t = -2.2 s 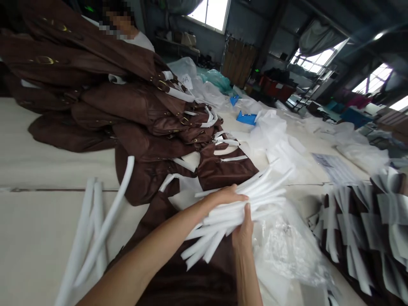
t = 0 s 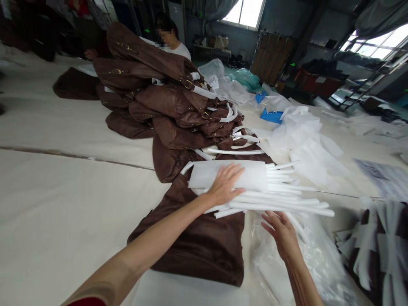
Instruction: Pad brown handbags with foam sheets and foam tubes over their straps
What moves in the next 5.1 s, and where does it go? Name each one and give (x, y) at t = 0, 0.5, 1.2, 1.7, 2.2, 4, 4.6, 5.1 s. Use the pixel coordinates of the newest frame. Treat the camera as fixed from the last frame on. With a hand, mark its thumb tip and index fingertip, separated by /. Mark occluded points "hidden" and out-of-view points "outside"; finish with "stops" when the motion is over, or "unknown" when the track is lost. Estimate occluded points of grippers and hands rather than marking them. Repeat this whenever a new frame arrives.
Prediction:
brown handbag: (194, 238) (194, 238) (194, 238) (194, 238) (194, 238) hidden hidden (197, 249)
bundle of white foam tubes: (268, 185) (268, 185) (268, 185) (268, 185) (268, 185) (243, 200) (253, 193) (260, 197)
small bunch of long foam tubes: (280, 204) (277, 176) (274, 198) (274, 198) (274, 198) (274, 198) (279, 208) (289, 210)
narrow white foam sheet: (228, 176) (211, 146) (111, 194) stops
wide white foam sheet: (188, 291) (188, 291) (188, 291) (188, 291) outside hidden hidden (191, 303)
left hand: (244, 189)/(243, 169) (203, 157)/(198, 152) (111, 207)/(74, 197) (128, 285)/(130, 269) (149, 305)/(150, 274) unknown
right hand: (268, 212)/(270, 211) (274, 177)/(274, 192) (258, 235)/(259, 240) outside outside/(240, 286) (230, 212)/(214, 195) (253, 208)/(248, 197) (259, 217)/(251, 194)

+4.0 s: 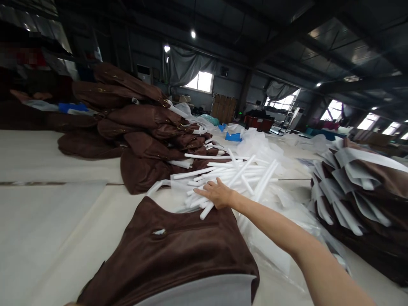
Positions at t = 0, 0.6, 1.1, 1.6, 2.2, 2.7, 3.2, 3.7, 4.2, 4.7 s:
brown handbag: hidden hidden (183, 258) (188, 243) (181, 239) (182, 243) (191, 245) (188, 246) (181, 247) (175, 259)
bundle of white foam tubes: (223, 183) (232, 182) (238, 181) (244, 191) stops
small bunch of long foam tubes: (249, 185) (256, 190) (263, 187) hidden hidden hidden hidden hidden hidden hidden
single white foam tube: hidden hidden hidden (286, 210) (286, 210) (285, 212) outside outside outside hidden
right hand: (214, 204)/(195, 190) (236, 199)/(229, 191) (243, 205)/(231, 186) (243, 296)/(235, 247) (226, 279)/(232, 277) (260, 211)/(253, 208) (380, 277)/(365, 266) outside outside outside

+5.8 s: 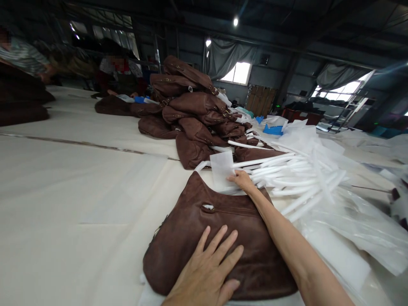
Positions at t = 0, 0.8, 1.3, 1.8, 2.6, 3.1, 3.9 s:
brown handbag: (217, 238) (232, 296) outside (230, 283) outside (254, 297) hidden
long white foam strip: (222, 170) (236, 235) (242, 257) (247, 249) outside outside outside
left hand: (232, 285)/(246, 250) (225, 257)/(216, 231) (215, 248)/(225, 223) (225, 243)/(228, 244) outside/(245, 253) (210, 283)/(243, 259) unknown
right hand: (227, 177)/(230, 179) (243, 234)/(230, 223) (249, 234)/(232, 233) (256, 237)/(238, 236) outside outside (260, 256)/(273, 274)

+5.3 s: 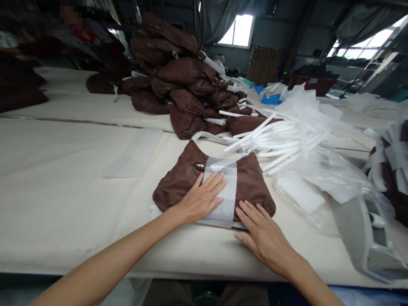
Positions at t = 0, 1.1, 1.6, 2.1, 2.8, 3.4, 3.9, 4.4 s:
piece of clear tape: hidden outside outside (387, 304) (231, 180) (243, 177) hidden hidden
right hand: (237, 232)/(235, 209) outside outside (395, 293)/outside (239, 184)/(241, 187) (259, 160)/(261, 166) unknown

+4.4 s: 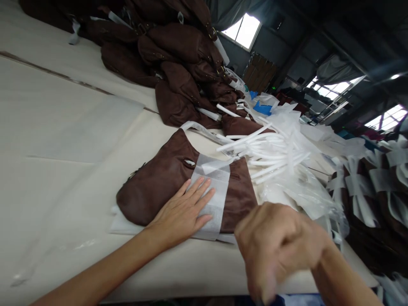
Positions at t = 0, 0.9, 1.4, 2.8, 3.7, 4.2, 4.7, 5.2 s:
brown handbag: (188, 189) (188, 189) (188, 189) (188, 189) (188, 189) (188, 189) (188, 189) (198, 194)
wide white foam sheet: (185, 234) (185, 234) (185, 234) (185, 234) (185, 234) (185, 234) (185, 234) (200, 227)
piece of clear tape: hidden hidden (351, 252) (357, 302) (201, 177) (199, 175) (204, 178) (201, 174)
left hand: (211, 216)/(214, 192) (209, 216)/(214, 192) (215, 220)/(218, 189) (211, 212)/(216, 187) (213, 217)/(216, 193) (213, 218)/(216, 193) (210, 216)/(213, 196) (191, 196)/(196, 176)
right hand: (266, 301)/outside (232, 156)/(237, 162) (351, 255)/(344, 254) outside (208, 182)/(210, 188) (204, 177)/(205, 177) (204, 196)/(202, 174) (249, 185)/(251, 181)

